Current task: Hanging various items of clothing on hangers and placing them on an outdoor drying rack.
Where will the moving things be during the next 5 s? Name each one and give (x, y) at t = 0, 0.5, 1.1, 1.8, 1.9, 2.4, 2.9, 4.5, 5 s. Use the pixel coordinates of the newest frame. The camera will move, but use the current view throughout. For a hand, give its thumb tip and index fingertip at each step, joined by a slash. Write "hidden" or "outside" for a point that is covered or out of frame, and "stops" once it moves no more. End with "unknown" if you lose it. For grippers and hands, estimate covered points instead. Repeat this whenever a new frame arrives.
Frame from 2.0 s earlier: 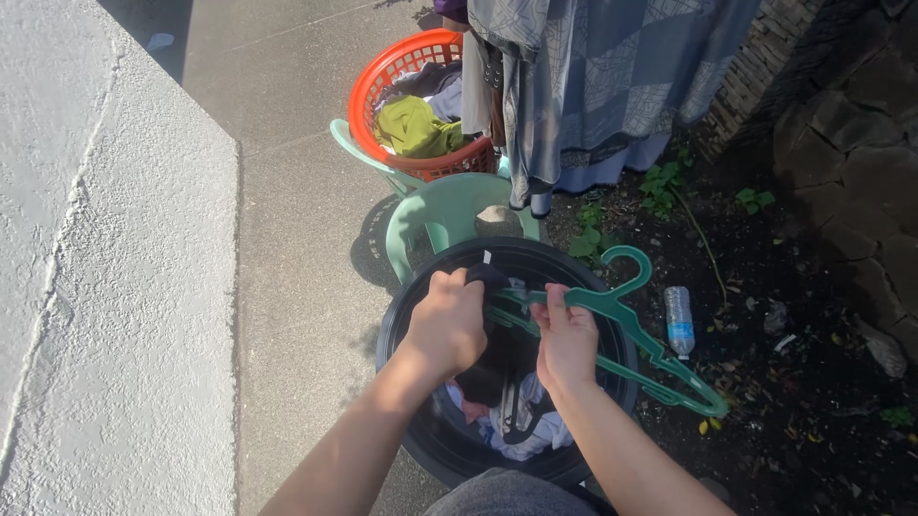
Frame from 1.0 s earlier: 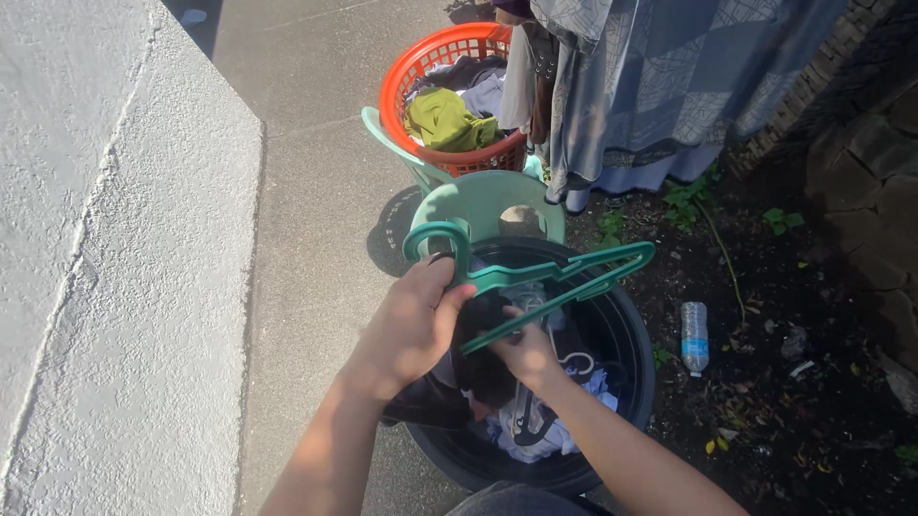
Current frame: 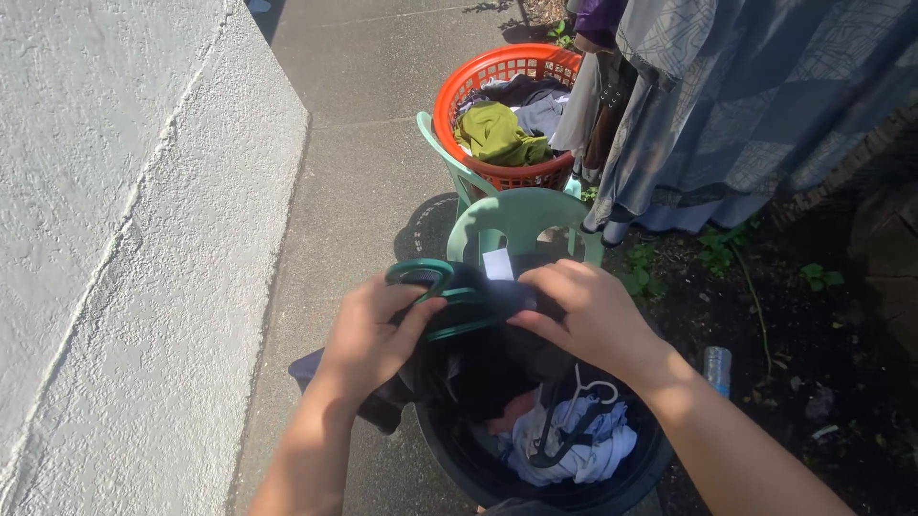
green plastic hanger: (448, 304) (560, 253) (488, 246) (459, 242) (467, 241) (544, 140) (711, 49) hidden hidden
dark navy collared shirt: (480, 351) (536, 332) (529, 335) (522, 341) (517, 343) (530, 292) (620, 258) (661, 135) (665, 227)
left hand: (437, 306)/(435, 294) (393, 315)/(391, 283) (450, 287)/(431, 258) (429, 280)/(419, 250) (431, 275)/(421, 246) (454, 215)/(432, 173) (501, 91)/(485, 74) (489, 319)/(483, 319) (535, 460)/(515, 452)
right hand: (519, 327)/(523, 285) (616, 264)/(641, 244) (614, 286)/(615, 230) (637, 284)/(618, 263) (637, 281)/(622, 260) (655, 186)/(661, 159) (830, 140)/(815, 103) (672, 147)/(704, 90) (588, 470)/(595, 466)

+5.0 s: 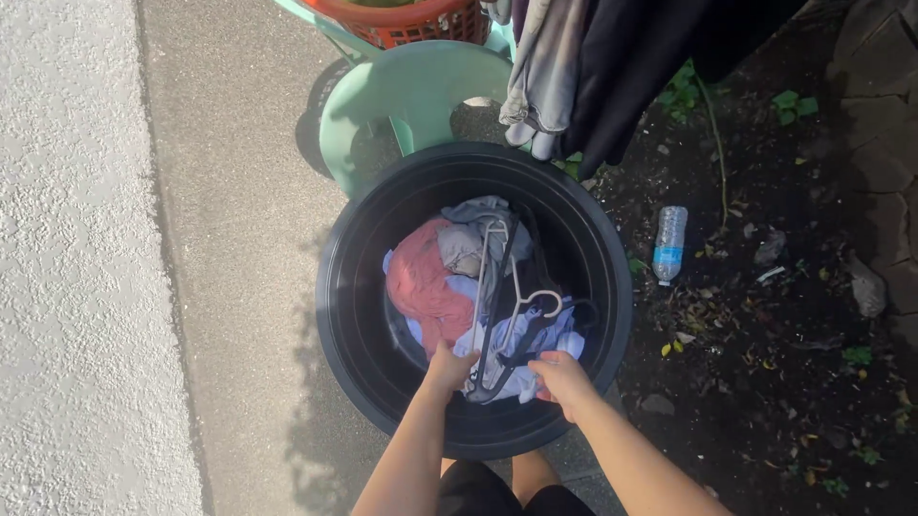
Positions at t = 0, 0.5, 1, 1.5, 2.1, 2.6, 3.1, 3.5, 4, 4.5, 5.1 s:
black plastic hanger: (519, 315) (520, 312) (644, 326) (599, 355) (647, 400) (611, 362) (538, 386) (551, 390) (549, 273) (526, 108) outside
pink T-shirt: (426, 284) (426, 284) (426, 284) (426, 284) (431, 300) (427, 305) (468, 384) (464, 422) (429, 394) (437, 391) (464, 343)
left hand: (477, 356)/(457, 349) (505, 380)/(498, 367) (549, 428)/(560, 414) (565, 492)/(578, 492) (451, 341)/(444, 326) (458, 405)/(472, 400) (454, 383)/(457, 400) (438, 380)/(461, 336) (414, 450)/(439, 330) (280, 307)/(281, 268) (352, 298)/(334, 193)
right hand: (531, 363)/(539, 354) (518, 360)/(530, 352) (619, 369)/(571, 369) (549, 371)/(611, 318) (641, 420)/(653, 427) (578, 416)/(597, 417) (524, 465)/(540, 443) (528, 470)/(549, 465) (480, 368)/(504, 339) (486, 276)/(544, 262) (509, 239)/(539, 208)

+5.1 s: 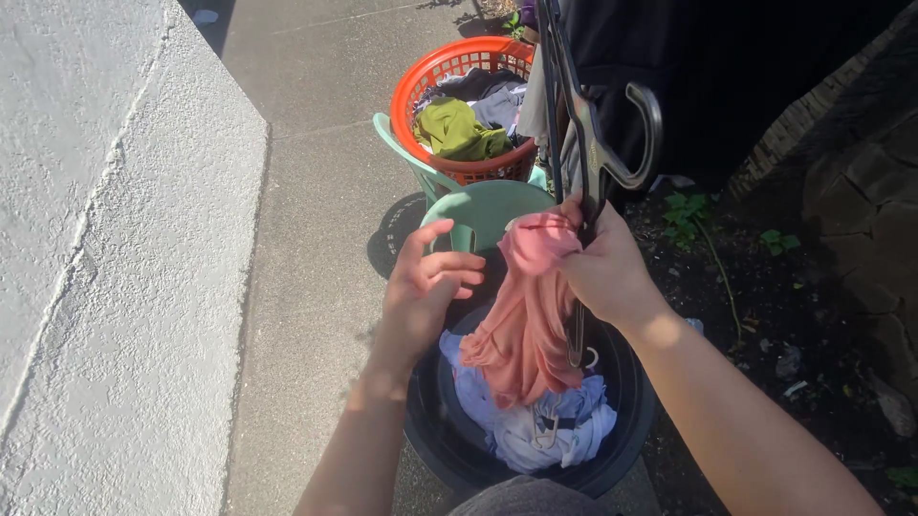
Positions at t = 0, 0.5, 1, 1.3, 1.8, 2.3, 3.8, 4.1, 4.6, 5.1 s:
black plastic hanger: (581, 136) (585, 86) (584, 254) (589, 246) (579, 209) (523, 204) (548, 234) (573, 240) (448, 271) (432, 270)
pink T-shirt: (528, 315) (540, 281) (545, 217) (482, 200) (504, 355) (524, 343) (494, 340) (481, 337) (467, 340) (470, 336)
left hand: (462, 289)/(455, 235) (456, 303)/(476, 301) (521, 160)/(555, 124) (539, 219)/(463, 118) (458, 322)/(452, 289) (513, 331)/(493, 318) (500, 262)/(485, 238) (511, 272)/(505, 239) (403, 298)/(403, 279) (383, 301)/(391, 273)
right hand: (555, 247)/(570, 227) (548, 208)/(583, 185) (506, 326)/(542, 318) (518, 308)/(545, 299) (551, 278)/(578, 280) (511, 273)/(537, 273) (560, 299)/(571, 288) (514, 328)/(514, 305) (598, 267)/(595, 220) (609, 277)/(608, 237)

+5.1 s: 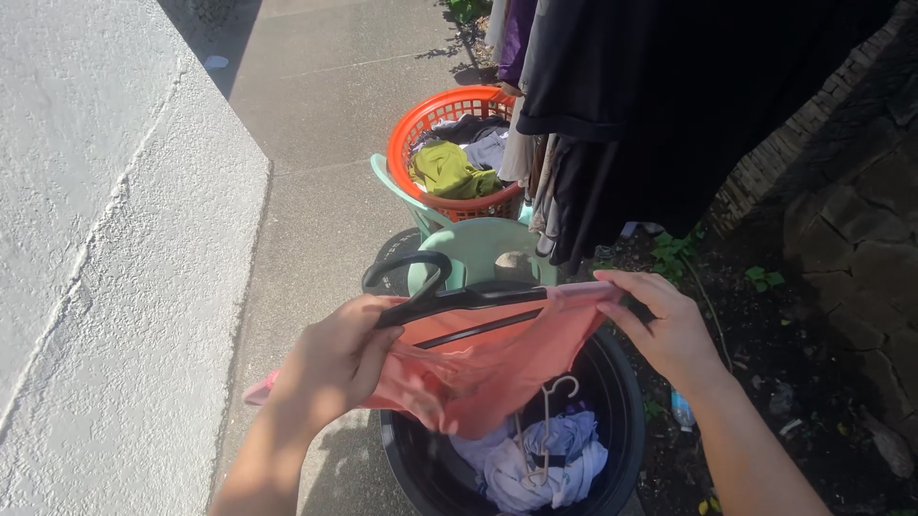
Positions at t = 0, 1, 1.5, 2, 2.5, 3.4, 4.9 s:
black plastic hanger: (438, 302) (557, 258) (625, 130) hidden outside hidden hidden
pink T-shirt: (473, 370) (532, 362) (569, 288) outside (723, 112) (617, 197) (617, 197)
thin white hanger: (539, 419) (539, 419) (539, 419) (539, 419) (539, 419) (539, 419) (696, 294)
lavender-gray shirt with black collar: (562, 433) (562, 433) (562, 433) (562, 433) (562, 433) (562, 433) (573, 375)
left hand: (391, 331)/(399, 304) (393, 298)/(391, 267) (424, 155)/(397, 102) (493, 201)/(474, 174) (498, 204)/(494, 184) (495, 443)/(483, 425) (562, 385)/(567, 380)
right hand: (606, 312)/(604, 273) (669, 305)/(686, 274) (812, 265)/(769, 226) unknown

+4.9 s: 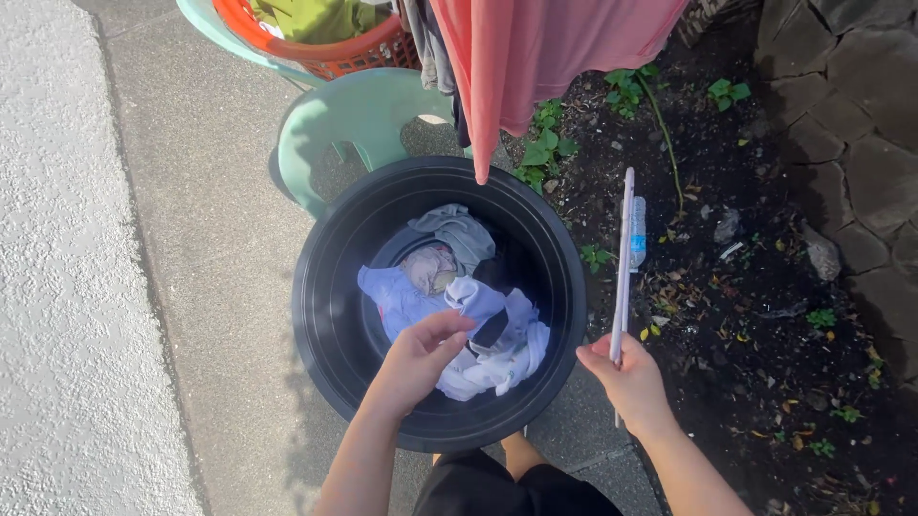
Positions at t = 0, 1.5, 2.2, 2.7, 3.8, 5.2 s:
thin white hanger: (622, 294) outside outside (621, 182) (365, 212) (489, 172)
lavender-gray shirt with black collar: (485, 308) (452, 142) (440, 283) (406, 301) (339, 331) (405, 325)
left hand: (465, 339)/(474, 325) (373, 267)/(351, 244) (278, 270)/(264, 226) (269, 291)/(260, 209) (255, 282)/(255, 259) (186, 268)/(166, 224)
right hand: (582, 354)/(591, 352) outside (611, 51)/(686, 86) (647, 229)/(638, 205) (485, 229)/(480, 199) (600, 233)/(596, 186)

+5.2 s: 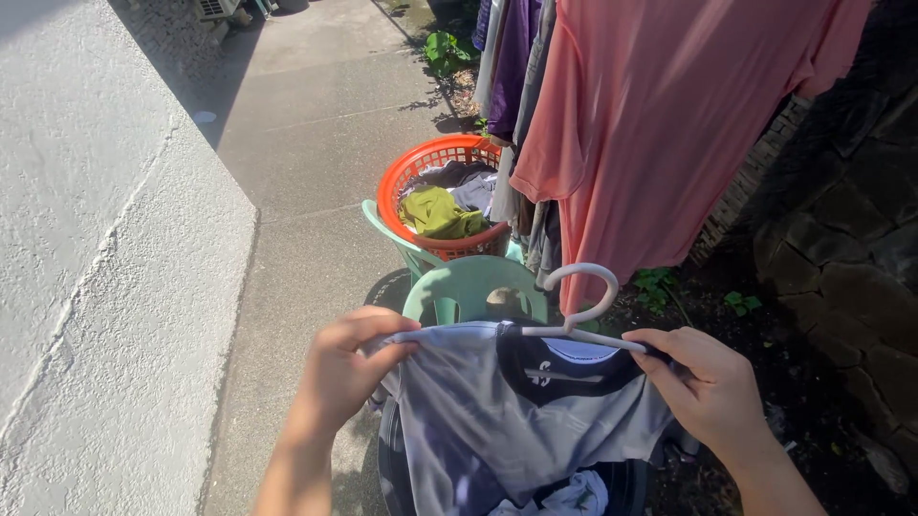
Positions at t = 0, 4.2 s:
right hand: (637, 357)/(632, 332) (534, 182)/(560, 177)

